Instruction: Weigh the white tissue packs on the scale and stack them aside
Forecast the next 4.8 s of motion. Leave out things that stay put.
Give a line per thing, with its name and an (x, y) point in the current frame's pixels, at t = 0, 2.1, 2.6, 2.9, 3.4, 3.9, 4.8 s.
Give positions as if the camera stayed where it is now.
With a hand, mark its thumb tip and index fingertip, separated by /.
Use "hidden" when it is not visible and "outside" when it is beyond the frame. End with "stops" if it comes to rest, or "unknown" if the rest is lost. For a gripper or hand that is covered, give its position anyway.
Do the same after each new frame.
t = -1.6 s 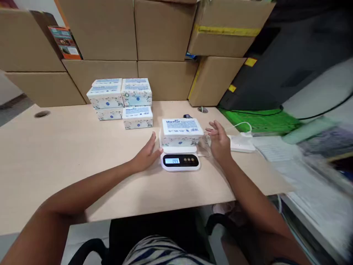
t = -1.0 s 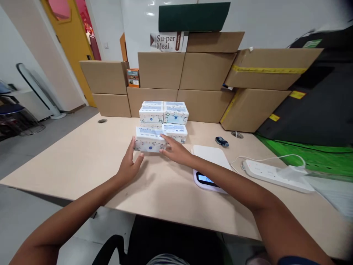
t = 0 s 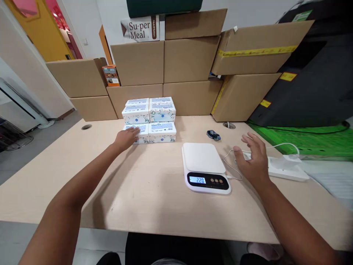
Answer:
white tissue pack: (162, 132) hidden (217, 146) (209, 146) stops
right hand: (234, 147)/(240, 136) (223, 151)/(223, 138) (239, 144)/(233, 132) (223, 146)/(222, 134) (242, 141)/(223, 135) (245, 141)/(224, 135) (253, 142)/(238, 135)

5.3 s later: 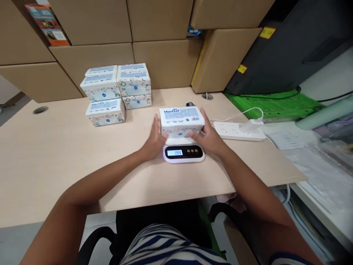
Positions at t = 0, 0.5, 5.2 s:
white tissue pack: (181, 121) (102, 102) (95, 102)
white tissue pack: (134, 82) (134, 82) (183, 121)
right hand: (191, 130)/(201, 107) (117, 112)/(115, 90) (209, 120)/(203, 108)

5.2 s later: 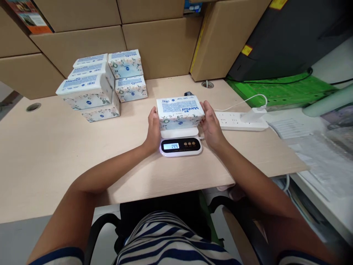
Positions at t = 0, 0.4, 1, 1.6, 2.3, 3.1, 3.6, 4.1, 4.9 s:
white tissue pack: (180, 113) (151, 121) (93, 128) (94, 129) (95, 127) stops
white tissue pack: (131, 89) (131, 89) (131, 89) (131, 89) (131, 89) (128, 95) (132, 99) (133, 107) (158, 104)
right hand: (206, 111)/(201, 98) (164, 131)/(169, 105) (112, 133)/(111, 115) (113, 134)/(111, 116) (114, 134)/(111, 116) (131, 103)/(124, 88) (137, 109)/(129, 95) (135, 119)/(128, 93) (166, 122)/(149, 83)

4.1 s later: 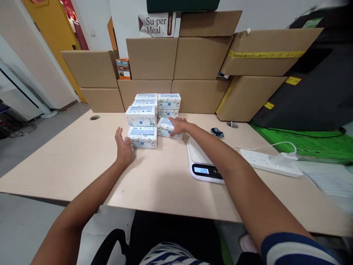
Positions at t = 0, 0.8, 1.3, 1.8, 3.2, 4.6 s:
white tissue pack: (169, 128) (200, 130) (214, 137) hidden (213, 142) (160, 129)
left hand: (127, 138)/(121, 127) (203, 123)/(190, 119) unknown
right hand: (170, 138)/(168, 117) (204, 145)/(196, 115) (224, 143)/(230, 121) unknown

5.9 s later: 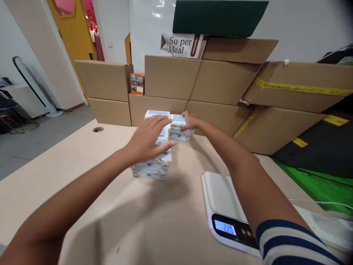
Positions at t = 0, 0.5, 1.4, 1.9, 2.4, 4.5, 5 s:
white tissue pack: (181, 123) (185, 121) (249, 185) (247, 186) (250, 187) stops
right hand: (181, 132)/(182, 117) (185, 132)/(184, 113) (251, 203)/(240, 170) (284, 191)/(248, 169) (318, 208)/(279, 173) (312, 207)/(296, 177) (306, 201)/(278, 175)

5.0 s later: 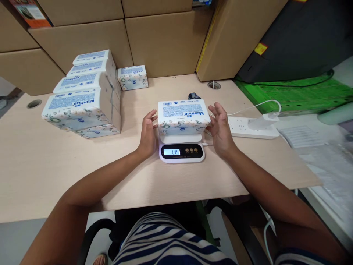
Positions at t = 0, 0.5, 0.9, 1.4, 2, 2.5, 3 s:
white tissue pack: (183, 118) (183, 118) (115, 165) (96, 151) (90, 148) stops
white tissue pack: (133, 78) (133, 78) (133, 78) (133, 78) (131, 80) (132, 85) (141, 55)
left hand: (146, 118)/(156, 110) (166, 132)/(159, 107) (107, 191)/(63, 164) (81, 163)/(65, 148) (120, 92)/(120, 67) (137, 95)/(131, 74) (139, 68)/(140, 38)
right hand: (222, 113)/(213, 99) (189, 137)/(202, 106) (137, 175)/(123, 150) (121, 98)/(132, 97) (133, 87)/(131, 69) (138, 90)/(134, 78) (142, 71)/(144, 22)

